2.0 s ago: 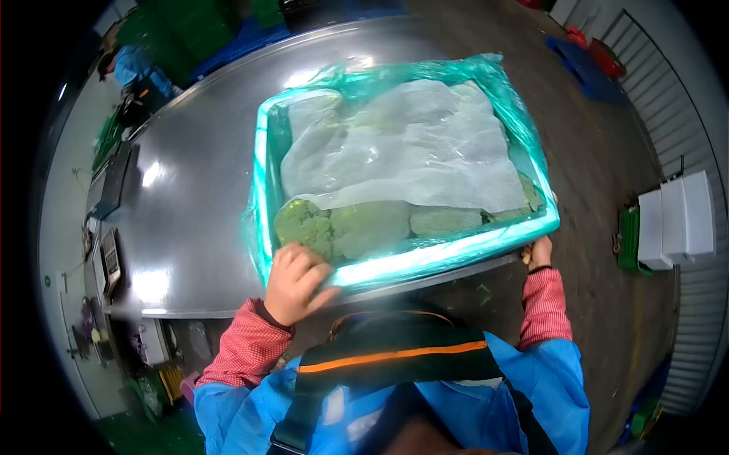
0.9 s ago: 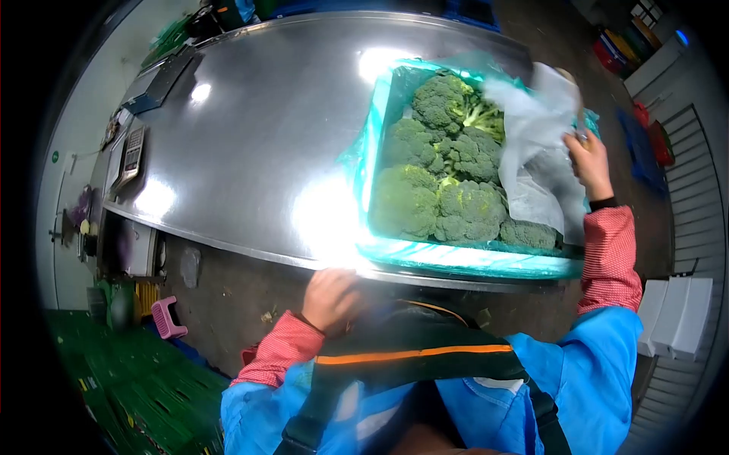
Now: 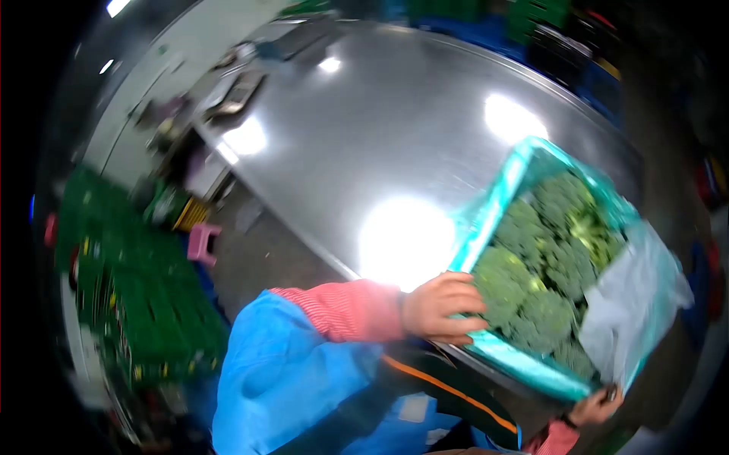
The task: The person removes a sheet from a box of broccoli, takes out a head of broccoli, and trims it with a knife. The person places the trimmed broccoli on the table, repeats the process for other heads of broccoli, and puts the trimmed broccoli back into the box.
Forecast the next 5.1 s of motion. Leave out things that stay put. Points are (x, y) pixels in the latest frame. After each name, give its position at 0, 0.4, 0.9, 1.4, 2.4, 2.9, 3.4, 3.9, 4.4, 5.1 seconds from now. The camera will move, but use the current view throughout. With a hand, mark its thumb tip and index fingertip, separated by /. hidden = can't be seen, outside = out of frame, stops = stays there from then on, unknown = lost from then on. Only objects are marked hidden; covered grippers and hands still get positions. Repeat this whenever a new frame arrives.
foam box with green plastic liner: (558, 273) (579, 252) (585, 254) (574, 256) stops
curved knife: (609, 394) (630, 354) (628, 336) (625, 337) (431, 239) (422, 239) (403, 227) hidden hidden hidden
broccoli head: (501, 282) (501, 282) (532, 267) (552, 223) (385, 221) (388, 225) (377, 223) (364, 189) (356, 190) (348, 190)
left hand: (467, 338)/(482, 323) (500, 302)/(514, 285) (528, 287)/(564, 248) (555, 245)/(572, 214) (360, 218)/(374, 193) (367, 221)/(380, 198) (366, 233)/(367, 194) (350, 203)/(350, 168) (336, 196)/(349, 166) (327, 198)/(343, 168)
right hand: (610, 388)/(618, 386) (624, 352)/(634, 347) (627, 348)/(634, 347) (627, 350)/(634, 348) (421, 255)/(426, 253) (420, 251)/(422, 256) (401, 233)/(396, 238) (412, 246)/(414, 244) (407, 245)/(410, 243) (431, 266)/(435, 262)

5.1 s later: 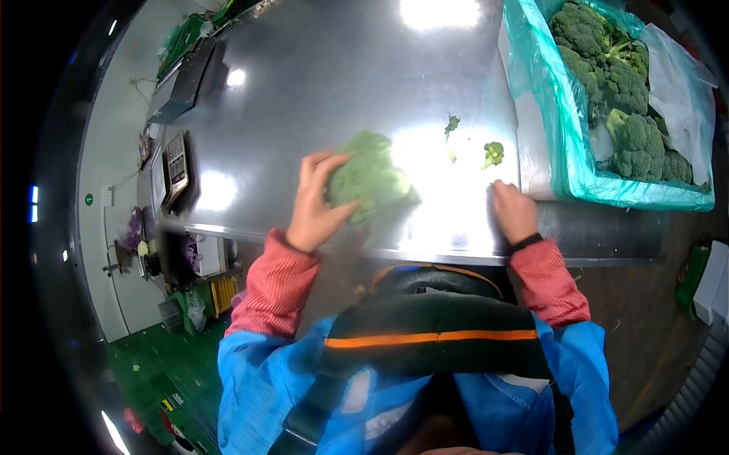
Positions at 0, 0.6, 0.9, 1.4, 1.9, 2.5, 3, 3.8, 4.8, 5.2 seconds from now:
curved knife: hidden (484, 145) (443, 175) (466, 184) (458, 178) (448, 170) (435, 173) (433, 211) hidden hidden
broccoli head: (367, 176) (391, 191) (400, 202) (420, 184) (380, 172) (365, 187) (384, 191) (376, 193) (255, 144) (240, 133)
left hand: (353, 202)/(347, 158) (374, 217)/(376, 175) (389, 199)/(386, 165) (428, 244)/(387, 152) (368, 191)/(355, 158) (332, 190)/(342, 162) (367, 213)/(354, 164) (363, 196)/(363, 162) (279, 125)/(296, 127) (624, 148)/(668, 159)
right hand: (497, 193)/(497, 186) (468, 167)/(481, 155) (442, 205)/(443, 164) (464, 176)/(452, 189) (473, 211)/(474, 204) (455, 193)/(454, 188) (441, 194)/(440, 202) (463, 217)/(471, 218) (477, 223)/(482, 221) (524, 231)/(531, 234)

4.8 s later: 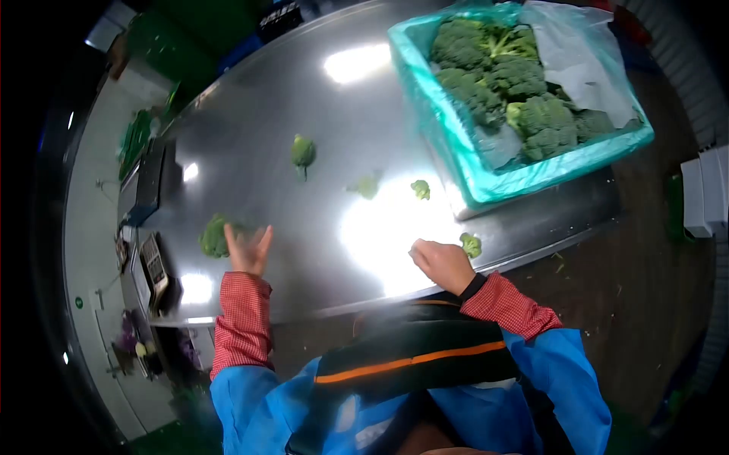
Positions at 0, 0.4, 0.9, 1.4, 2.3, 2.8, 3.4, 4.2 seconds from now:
curved knife: hidden hidden hidden (440, 209) (398, 221) (374, 227) hidden hidden
broccoli head: (219, 237) (202, 229) stops
broccoli head: (544, 125) (544, 125) (554, 114) (343, 199) (357, 232) (304, 256) (180, 262) (180, 262)
broccoli head: (518, 77) (518, 77) (518, 77) (518, 77) (518, 77) (518, 77) (518, 77) (542, 86)
left hand: (231, 218)/(247, 216) (521, 136)/(568, 122) (536, 104)/(579, 88) (325, 197)/(316, 198) (349, 236)/(329, 233) (287, 266)/(296, 248) (302, 147)/(305, 132) (524, 82)/(552, 70)
right hand: (416, 257)/(422, 253) (459, 249)/(468, 249) (493, 243)/(495, 242) (445, 231)/(444, 228) (400, 236)/(403, 237) (384, 242)/(394, 239) (428, 253)/(437, 248) (498, 241)/(503, 238)

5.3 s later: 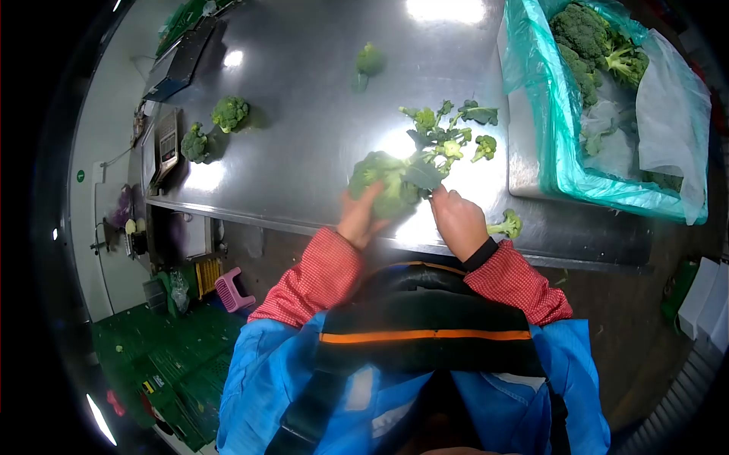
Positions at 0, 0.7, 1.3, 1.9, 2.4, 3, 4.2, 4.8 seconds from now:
curved knife: (429, 193) hidden hidden hidden hidden hidden (440, 194) (449, 168)
broccoli head: (390, 184) (340, 156) (324, 164) (245, 138) (237, 128) stops
broccoli head: (581, 33) (581, 33) (581, 33) (581, 33) (592, 32) (598, 30) (389, 181) (379, 172)
left hand: (380, 181)/(375, 180) (330, 184)/(300, 142) (322, 177)/(291, 142) (243, 128)/(257, 130) (613, 68)/(588, 4) (610, 48)/(604, 6) (369, 191)/(353, 165) (348, 173)/(344, 145)
right hand: (438, 202)/(442, 198) (440, 196)/(447, 193) (472, 177)/(474, 175) (467, 206)/(474, 206) (524, 227)/(529, 226) (533, 227)/(537, 224) (443, 197)/(452, 194) (455, 188)/(466, 188)

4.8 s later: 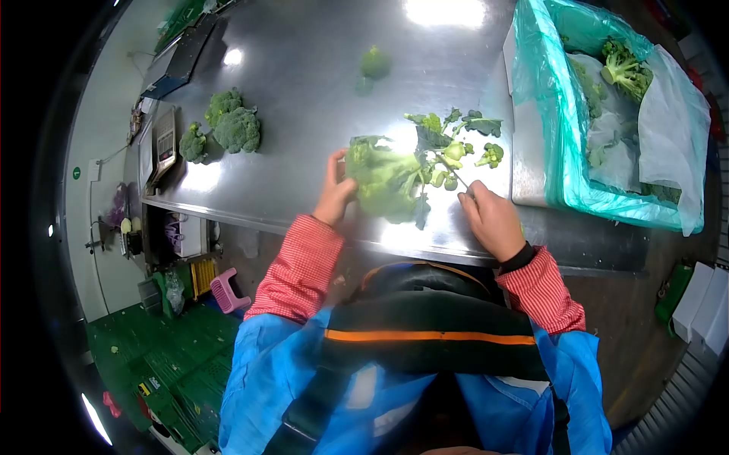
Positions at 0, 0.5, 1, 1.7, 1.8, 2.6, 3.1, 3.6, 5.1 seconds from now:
curved knife: (458, 179) (457, 168) (456, 156) (446, 209) (444, 200) (434, 202) (476, 173) (513, 154) hidden
broccoli head: (385, 179) (373, 180) (401, 176) (383, 174) (392, 176) (384, 179) (418, 176) (459, 190) (366, 171)
left hand: (355, 180)/(351, 151) (347, 163)/(355, 136) (375, 186)/(373, 135) (377, 188)/(370, 143) (387, 190)/(379, 141) (378, 199)/(371, 143) (410, 204)/(385, 144) (403, 234)/(417, 158) (363, 189)/(331, 150)
right hand: (464, 199)/(474, 198) (486, 193)/(492, 194) (444, 177)/(442, 185) (470, 220)/(471, 219) (472, 210)/(477, 213) (459, 210)/(465, 212) (459, 205)/(452, 179) (519, 217)/(473, 181) (466, 205)/(469, 202)

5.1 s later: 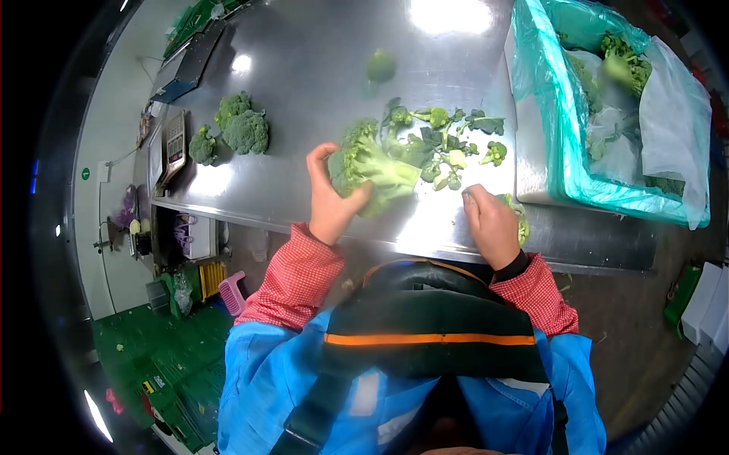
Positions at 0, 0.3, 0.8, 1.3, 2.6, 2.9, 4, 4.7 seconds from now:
curved knife: hidden (431, 197) (471, 182) (476, 174) (423, 196) hidden hidden hidden
broccoli head: (370, 168) (380, 174) (376, 177) (428, 182) (369, 177) (345, 170) (331, 192) (235, 201)
left hand: (366, 184)/(335, 147) (380, 194)/(350, 152) (373, 185)/(346, 148) (427, 224)/(397, 150) (366, 208)/(342, 162) (350, 194)/(323, 158) (318, 190)/(325, 179) (293, 274)/(306, 264)
right hand: (468, 200)/(471, 197) (456, 211)/(462, 211) (475, 207)/(477, 194) (471, 178)/(456, 187) (449, 204)/(453, 205) (473, 203)/(476, 202) (445, 200)/(453, 202) (378, 257)/(386, 250)

